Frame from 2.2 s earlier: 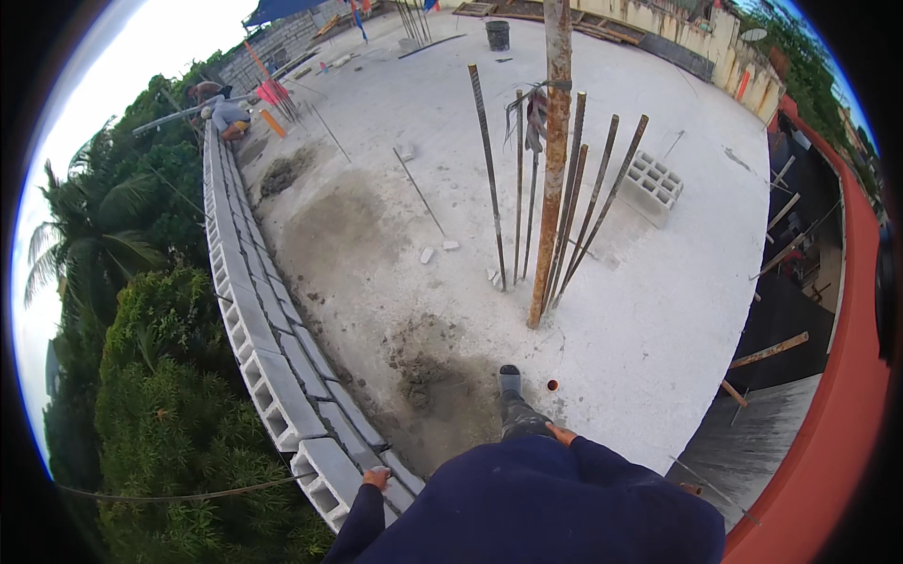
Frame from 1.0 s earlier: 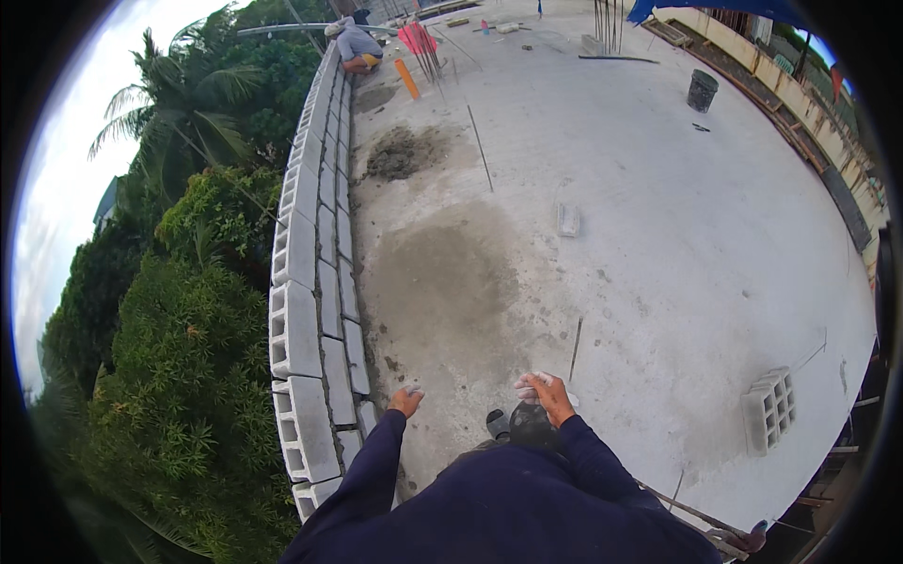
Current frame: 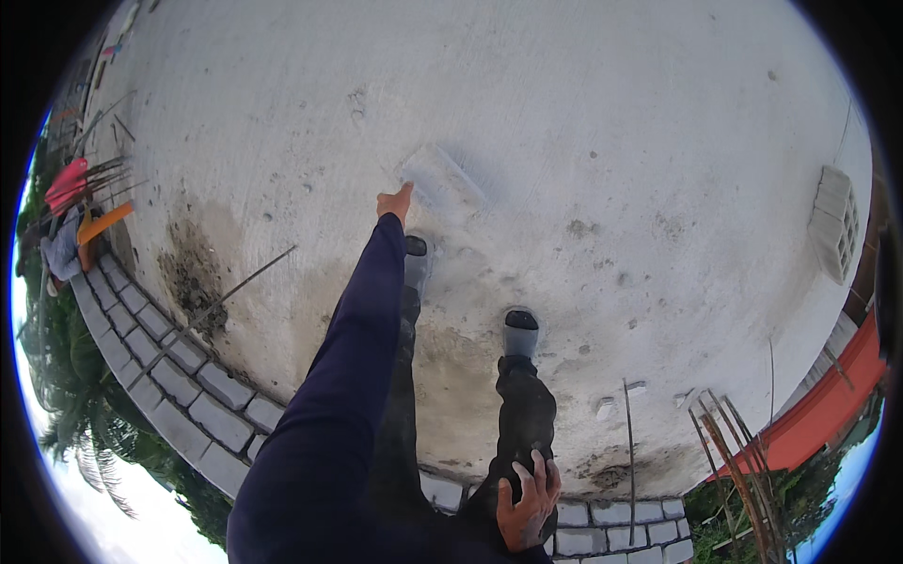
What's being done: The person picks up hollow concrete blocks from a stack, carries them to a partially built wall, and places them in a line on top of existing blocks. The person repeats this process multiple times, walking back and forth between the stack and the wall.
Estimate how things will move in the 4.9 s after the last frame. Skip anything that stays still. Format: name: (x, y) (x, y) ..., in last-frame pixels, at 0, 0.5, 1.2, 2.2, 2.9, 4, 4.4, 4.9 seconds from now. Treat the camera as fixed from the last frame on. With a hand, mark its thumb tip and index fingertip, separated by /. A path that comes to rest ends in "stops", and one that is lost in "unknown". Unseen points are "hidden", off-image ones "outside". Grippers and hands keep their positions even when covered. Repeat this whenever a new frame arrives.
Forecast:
broken concrete block piece: (443, 180) (441, 179) outside outside outside outside outside (658, 563)
left hand: (410, 186)/(388, 199) (421, 178)/(400, 174) outside (627, 495)/(632, 482) (712, 494)/(715, 483) (732, 516)/(733, 509) (728, 523)/(729, 517) (722, 534)/(722, 528)
right hand: (508, 484)/(520, 469) (442, 481)/(454, 469) outside outside outside outside outside outside

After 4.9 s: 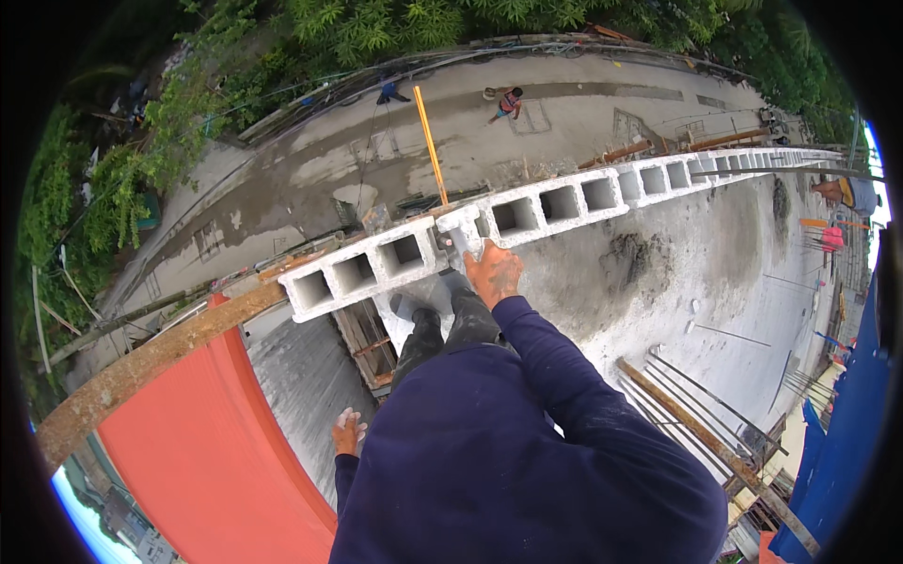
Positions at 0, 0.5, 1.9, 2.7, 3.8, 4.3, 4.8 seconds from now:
broken concrete block piece: (463, 233) (462, 234) (658, 373) (706, 347) (651, 346) (665, 342) (691, 322)
left hand: (351, 415)/(349, 407) (339, 404)/(338, 397) (665, 343)/(662, 323) (718, 329)/(708, 314) (646, 369)/(643, 362) (649, 339)/(638, 327) (681, 307)/(679, 307)
right hand: (467, 256)/(487, 249) (467, 257)/(483, 253) (687, 397)/(661, 370) (713, 365)/(704, 347) (654, 347)/(647, 345) (678, 354)/(664, 344) (718, 312)/(694, 313)

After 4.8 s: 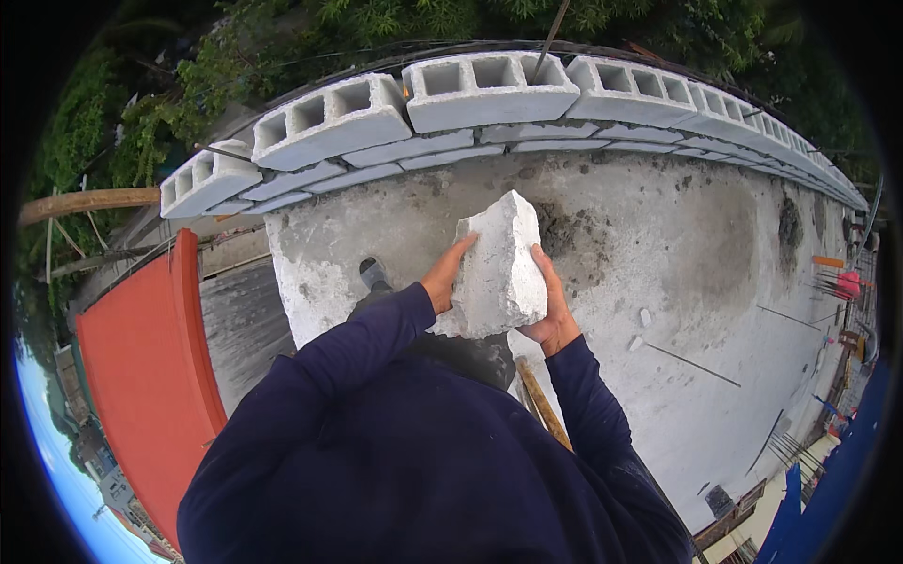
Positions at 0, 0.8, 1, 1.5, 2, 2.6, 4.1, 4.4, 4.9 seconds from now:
broken concrete block piece: (497, 268) (287, 229) (353, 210) (539, 319) (599, 337) (574, 325) (577, 341) (563, 329) (564, 345)
left hand: (475, 239)/(495, 249) (263, 229)/(277, 161) (361, 264)/(409, 259) (537, 356)/(546, 359) (528, 363)/(538, 362) (491, 320)/(492, 313) (493, 305)/(490, 298) stops
right hand: (538, 250)/(501, 252) (328, 94)/(320, 159) (397, 165)/(382, 202) (564, 309)/(556, 316) (605, 334)/(609, 342) (576, 320)/(591, 335) (572, 336)/(594, 346) (553, 324)/(578, 330) (561, 344)/(581, 359)

